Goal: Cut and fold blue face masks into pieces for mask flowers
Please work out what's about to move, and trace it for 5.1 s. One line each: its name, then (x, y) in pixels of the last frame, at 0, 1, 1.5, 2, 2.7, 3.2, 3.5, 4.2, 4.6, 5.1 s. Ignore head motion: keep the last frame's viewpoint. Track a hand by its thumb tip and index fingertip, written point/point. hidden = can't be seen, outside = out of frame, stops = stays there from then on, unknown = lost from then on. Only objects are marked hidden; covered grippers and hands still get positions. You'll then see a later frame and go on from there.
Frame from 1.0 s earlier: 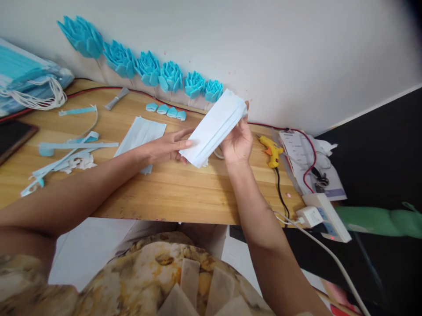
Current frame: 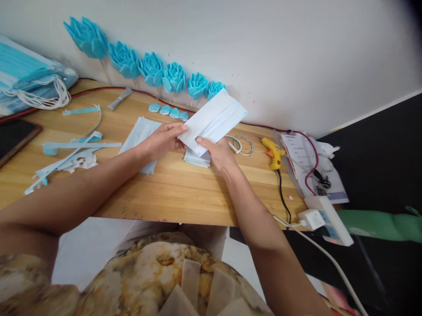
blue face mask without ear loops: (212, 121) (215, 131) (208, 119) (207, 120) (202, 127) (201, 119) (207, 124) (201, 138) (195, 145) (190, 135)
left hand: (193, 128)/(188, 137) (197, 153)/(184, 156) (183, 119)/(174, 134) (182, 116)/(173, 136) (189, 130)/(184, 127) (183, 124)/(185, 116) (183, 126)/(190, 119) (183, 118)/(189, 118) (195, 134)/(197, 129) (192, 128)/(192, 129)
right hand: (195, 137)/(199, 130) (238, 114)/(232, 115) (238, 115)/(232, 115) (238, 115)/(232, 119) (229, 117)/(226, 120) (229, 116)/(222, 110) (241, 112)/(214, 112) (206, 127)/(203, 131) (201, 130)/(198, 139) (205, 126)/(206, 141)

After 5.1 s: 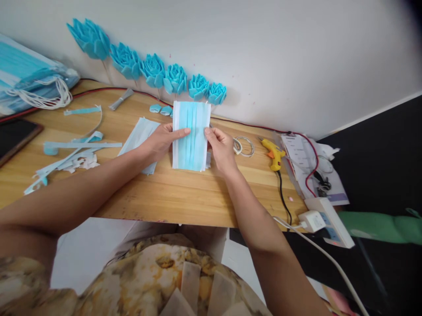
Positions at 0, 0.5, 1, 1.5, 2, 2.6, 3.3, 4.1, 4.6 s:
blue face mask without ear loops: (191, 136) (193, 139) (196, 135) (196, 138) (198, 137) (196, 140) (198, 141) (198, 124) (195, 128)
left hand: (193, 129)/(193, 129) (196, 135)/(194, 132) (193, 130)/(193, 134) (194, 131)/(193, 136) (193, 129)/(193, 136) (188, 116)/(193, 127) (197, 143)/(195, 136) (182, 118)/(177, 117) (178, 108)/(176, 112)
right hand: (206, 126)/(206, 142) (212, 122)/(215, 141) (215, 122)/(213, 138) (204, 129)/(198, 132) (212, 123)/(200, 126) (208, 125)/(200, 128) (220, 120)/(211, 126) (228, 120)/(225, 125) (224, 119)/(220, 135)

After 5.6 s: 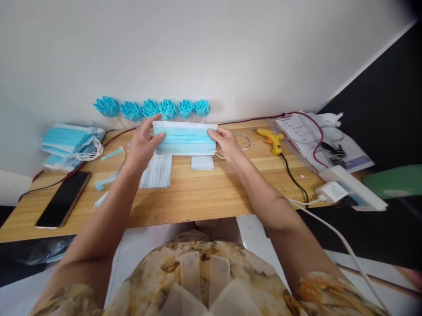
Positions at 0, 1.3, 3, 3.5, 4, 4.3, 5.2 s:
blue face mask without ear loops: (185, 139) (203, 146) (206, 150) (200, 155) (234, 143) (206, 138) (207, 127)
left hand: (166, 134)/(161, 118) (164, 142)/(163, 134) unknown
right hand: (207, 130)/(207, 136) (198, 151)/(199, 151) (198, 157)/(204, 156) (205, 157)/(211, 156) (214, 143)/(211, 151) (200, 148)/(201, 148) (202, 138)/(199, 134)

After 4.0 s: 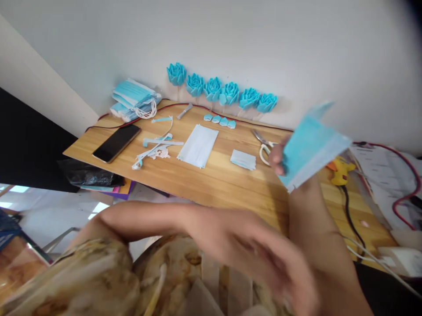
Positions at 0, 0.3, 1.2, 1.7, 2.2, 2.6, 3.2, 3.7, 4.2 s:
blue face mask without ear loops: (311, 149) (269, 134) (278, 122) (249, 133) (238, 133) (239, 136) (239, 136) (234, 146) (234, 143)
left hand: outside (173, 132)/(174, 132) (174, 128)/(173, 130) (247, 133)/(245, 128) (235, 126)/(229, 130) (235, 127)/(234, 129) (241, 139)/(236, 131) (234, 138)/(233, 136) (230, 135)/(226, 139)
right hand: (284, 141)/(268, 150) (261, 142)/(255, 143) (268, 131)/(260, 128) (253, 135)/(251, 130) (249, 136)/(247, 138) (246, 137)/(242, 138) (248, 134)/(244, 142) (248, 139)/(243, 142) (264, 127)/(244, 127)

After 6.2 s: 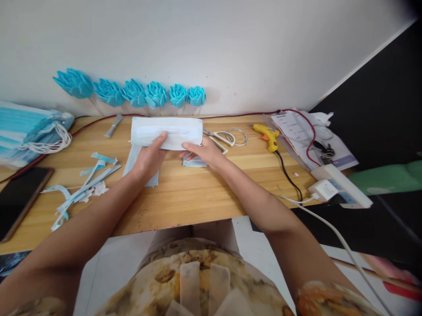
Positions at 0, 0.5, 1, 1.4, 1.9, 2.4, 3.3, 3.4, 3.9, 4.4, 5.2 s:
blue face mask without ear loops: (167, 133) (148, 123) (140, 117) (130, 109) (139, 116) (141, 117) (142, 118) (142, 118) (139, 119) (142, 121) (144, 123)
white-handled scissors: (219, 136) (213, 138) (209, 117) (183, 137) (183, 135) (183, 135) (182, 134) (181, 134) (178, 137) (178, 137) (183, 137)
right hand: (179, 142)/(180, 142) (214, 142)/(215, 137) (203, 122)/(203, 114) (186, 138)/(178, 135) (186, 136)/(178, 133) (187, 135)/(178, 132) (183, 136)/(176, 133) (182, 136)/(176, 134) (179, 140)/(174, 136) (180, 139)/(174, 137) (186, 136)/(180, 138)

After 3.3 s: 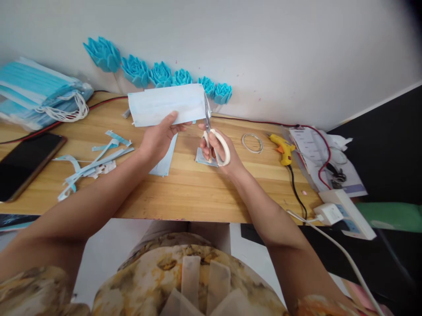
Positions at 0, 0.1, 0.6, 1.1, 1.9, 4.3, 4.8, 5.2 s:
blue face mask without ear loops: (167, 104) (167, 105) (165, 105) (168, 108) (170, 110) hidden (178, 116) (180, 118)
left hand: (180, 109)/(177, 105) (179, 109)/(177, 107) (180, 108)/(176, 106) (187, 113)/(179, 117) (191, 119)/(182, 129) unknown
right hand: (208, 131)/(197, 127) (207, 131)/(197, 128) (203, 134)/(194, 130) (205, 134)/(195, 131) (211, 132)/(200, 133) (214, 127)/(210, 143) (217, 128)/(208, 138) (218, 127)/(211, 140)

